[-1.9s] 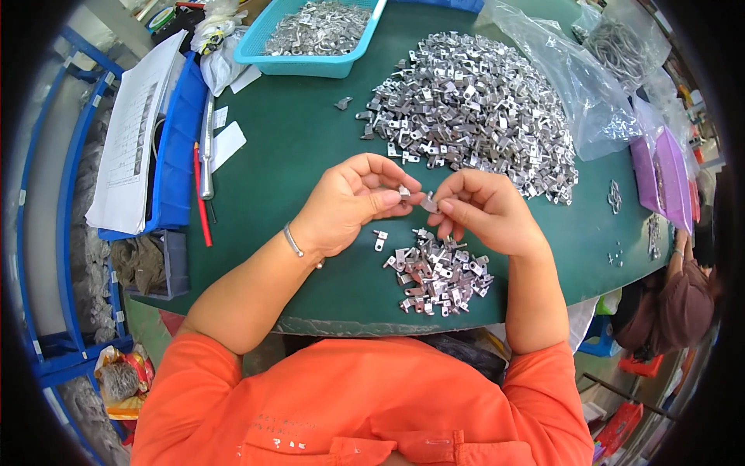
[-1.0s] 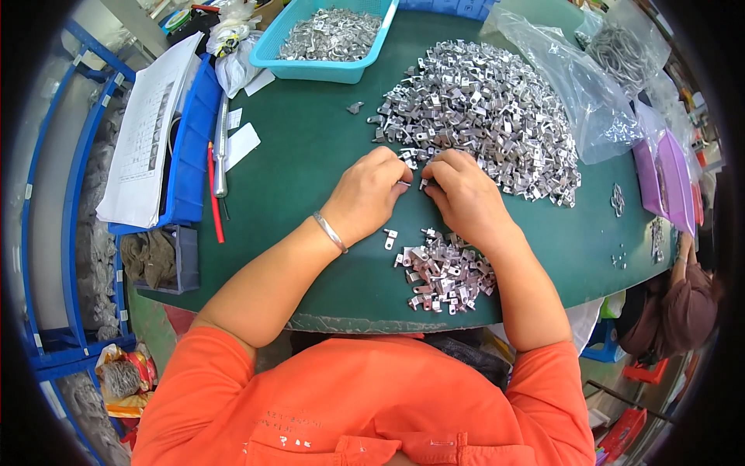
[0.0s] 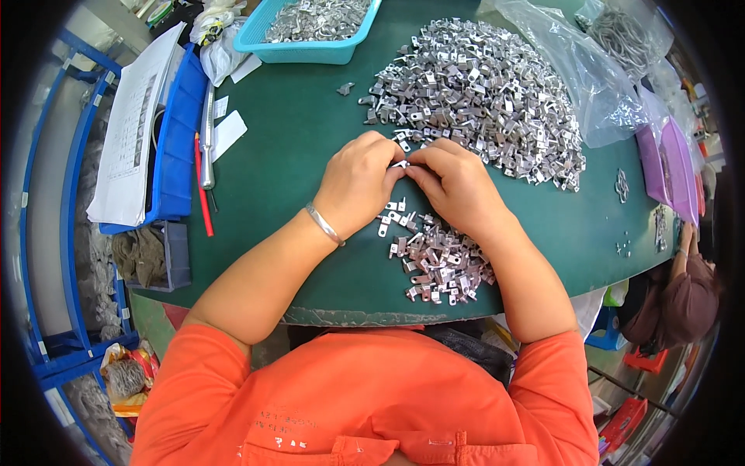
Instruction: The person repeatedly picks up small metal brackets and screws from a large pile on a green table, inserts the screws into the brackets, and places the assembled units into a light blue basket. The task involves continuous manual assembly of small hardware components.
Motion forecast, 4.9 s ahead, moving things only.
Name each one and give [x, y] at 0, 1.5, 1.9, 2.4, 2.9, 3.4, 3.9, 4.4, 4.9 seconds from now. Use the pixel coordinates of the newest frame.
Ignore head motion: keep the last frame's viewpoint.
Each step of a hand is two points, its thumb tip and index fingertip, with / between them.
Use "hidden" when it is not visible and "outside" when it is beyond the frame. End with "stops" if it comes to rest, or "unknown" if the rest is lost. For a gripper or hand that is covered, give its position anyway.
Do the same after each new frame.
small metal bracket: hidden [391, 157] [395, 160] [401, 173] hidden hidden hidden hidden hidden
small metal bracket: hidden [414, 164] [427, 170] [423, 201] hidden hidden hidden hidden hidden
small metal bracket: hidden hidden hidden hidden [398, 165] [417, 176] [419, 217] hidden hidden
small metal bracket: hidden hidden hidden hidden [420, 164] [443, 221] hidden hidden hidden
left hand: [398, 168]/[397, 157] [390, 161]/[389, 147] [391, 160]/[400, 146] [402, 178]/[409, 157] [395, 168]/[404, 148] [401, 178]/[408, 166] [404, 219]/[411, 211] [414, 224]/[421, 209] [373, 179]/[388, 174]
right hand: [414, 170]/[411, 155] [429, 173]/[429, 167] [435, 176]/[434, 177] [437, 209]/[437, 205] [424, 171]/[424, 158] [456, 205]/[449, 197] [475, 196]/[469, 183] [445, 194]/[438, 189] [518, 367]/[510, 372]

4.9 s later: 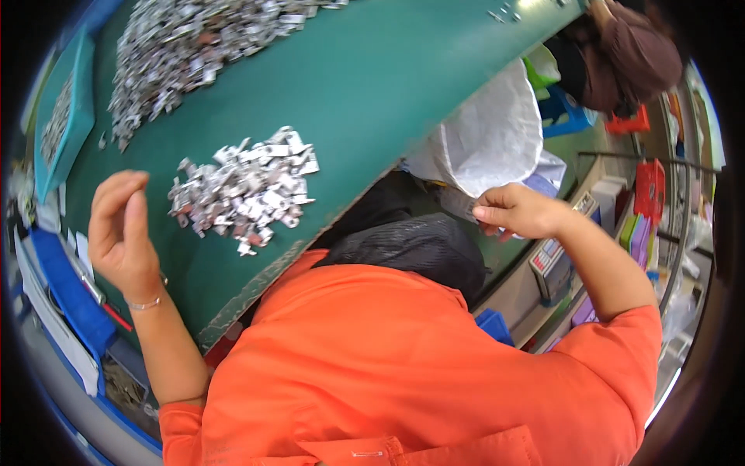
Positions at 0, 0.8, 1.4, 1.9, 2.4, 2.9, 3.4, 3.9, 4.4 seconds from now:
left hand: [137, 199]/[137, 186] [302, 251]/[312, 244] [318, 249]/[328, 242] [370, 257]/[383, 242] [439, 246]/[439, 210] [440, 244]/[432, 198] [411, 283]/[456, 232] [397, 269]/[409, 212] [401, 267]/[414, 214]
right hand: [472, 218]/[475, 224] [448, 291]/[442, 240] [448, 290]/[435, 241] [463, 285]/[443, 234] [459, 270]/[440, 236] [452, 268]/[435, 231] [443, 295]/[460, 250] [456, 285]/[467, 234] [458, 295]/[447, 290]

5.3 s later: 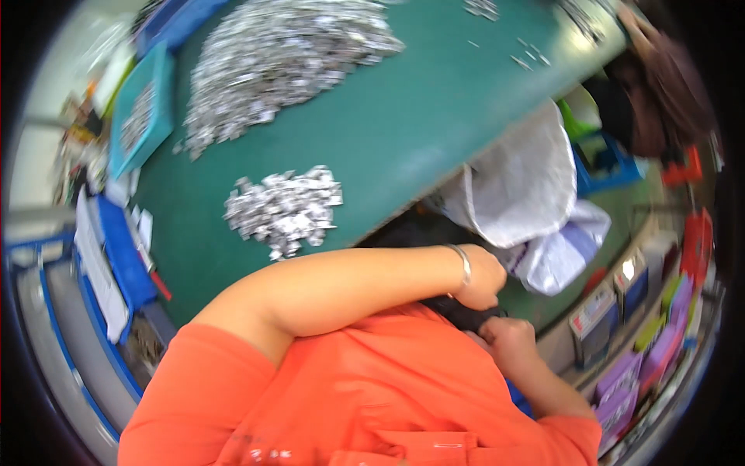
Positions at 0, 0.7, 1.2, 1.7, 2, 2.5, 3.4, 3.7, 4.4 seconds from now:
small heap of metal brackets: [285, 210] [293, 212] [255, 176] [314, 119] [561, 134] hidden hidden hidden hidden
small handful of metal brackets: hidden hidden hidden [252, 200] [252, 200] [252, 200] [477, 118] hidden hidden
left hand: [485, 303]/[478, 291] [274, 188]/[260, 162] [227, 162]/[244, 144] [278, 85]/[293, 71] [544, 110]/[545, 109] [336, 148]/[344, 135] [234, 230]/[234, 231] [238, 228]/[238, 228] [274, 187]/[263, 152]
right hand: [469, 337]/[485, 339] [312, 256]/[286, 173] [245, 191]/[239, 154] [291, 96]/[295, 89] [555, 124]/[554, 117] [495, 121]/[494, 105] [467, 87]/[478, 95] [533, 146]/[534, 148] [304, 163]/[265, 137]

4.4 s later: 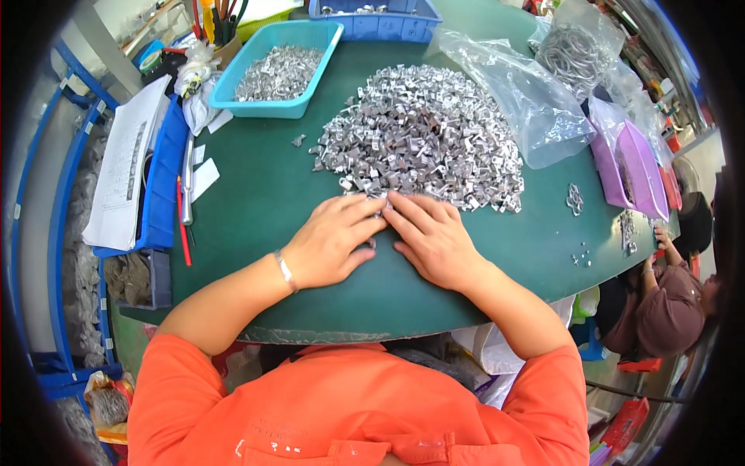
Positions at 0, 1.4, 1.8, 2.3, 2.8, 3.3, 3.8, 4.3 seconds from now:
loose batch of metal brackets: [378, 203] [360, 239] stops
small metal bracket: hidden [400, 277] [400, 277] [409, 288] [386, 298] [389, 301] [381, 306] [381, 306]
small metal bracket: hidden [401, 259] [401, 259] [401, 259] [401, 259] [401, 259] [400, 258] [416, 270]
left hand: [368, 248]/[383, 218] [377, 328]/[380, 315] [370, 320]/[377, 317] [374, 307]/[372, 297] [380, 294]/[383, 288] [379, 313]/[385, 296] [372, 302]/[377, 296] [364, 272]/[370, 269]
right hand: [404, 247]/[394, 208] [399, 325]/[399, 319] [400, 332]/[391, 323] [418, 298]/[418, 296] [400, 310]/[395, 304] [403, 314]/[405, 314] [408, 270]/[409, 260] [423, 265]/[427, 264]

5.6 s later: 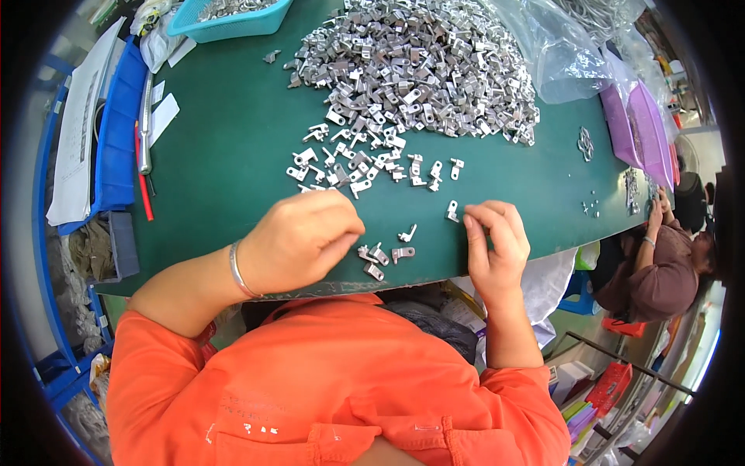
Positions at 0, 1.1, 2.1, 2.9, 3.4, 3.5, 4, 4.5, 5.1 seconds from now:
small metal bracket: [453, 211] [445, 198] [415, 213] hidden hidden hidden hidden hidden hidden
small metal bracket: hidden [428, 166] [444, 169] [427, 205] hidden hidden hidden hidden hidden
small metal bracket: [456, 168] [456, 168] [456, 168] [456, 168] [458, 167] [460, 171] [409, 204] hidden hidden
small metal bracket: hidden hidden hidden hidden [413, 168] [413, 168] [413, 168] [435, 182] [423, 210]
left hand: [348, 233]/[355, 231] [377, 262]/[390, 233] [380, 259]/[391, 231] [379, 266]/[399, 215] [376, 267]/[399, 216] [376, 268]/[399, 216] [375, 264]/[398, 216] [379, 264]/[398, 199] [378, 269]/[403, 218]
right hand: [457, 225]/[463, 213] [458, 194]/[453, 186] [449, 182]/[448, 175] [438, 201]/[432, 196] [461, 172]/[467, 158] [461, 175]/[464, 162] [436, 193]/[429, 181] [440, 181]/[437, 169] [421, 174]/[420, 166]

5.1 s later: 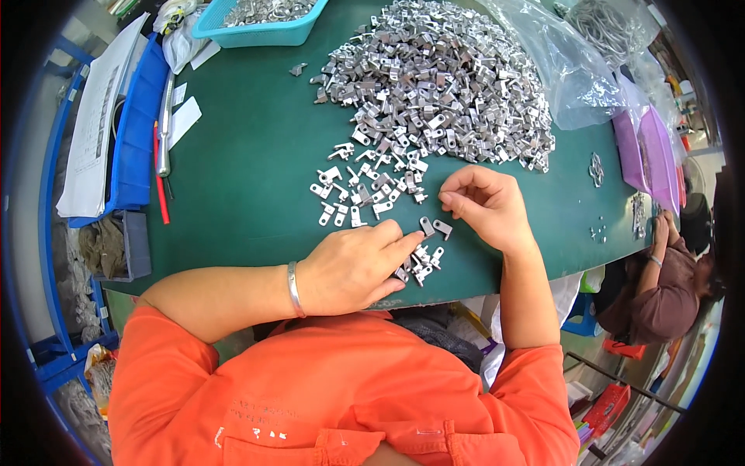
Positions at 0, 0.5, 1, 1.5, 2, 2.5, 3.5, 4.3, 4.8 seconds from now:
small metal bracket: [419, 196] [435, 200] [424, 230] hidden hidden hidden hidden hidden hidden
small metal bracket: hidden hidden [412, 181] [402, 203] [397, 205] [396, 209] hidden hidden hidden
small metal bracket: hidden hidden hidden hidden hidden [415, 180] [428, 190] [434, 208] hidden
small metal bracket: hidden hidden hidden hidden hidden hidden hidden [428, 176] [406, 197]
small metal bracket: hidden hidden hidden hidden hidden hidden hidden [378, 177] [371, 205]
left hand: [393, 285]/[421, 238] [392, 285]/[420, 237] [394, 284]/[421, 234] [400, 232]/[391, 184] [388, 216]/[388, 180] [389, 221]/[390, 181] [295, 113]/[296, 99] [359, 190]/[366, 178] [364, 200]/[374, 183]
right hand: [440, 196]/[440, 189] [449, 204]/[446, 197] [424, 181]/[417, 175] [414, 192]/[411, 193] [409, 200]/[406, 197] [441, 173]/[428, 163] [446, 205]/[440, 200] [439, 184]/[436, 187] [419, 195]/[415, 181]

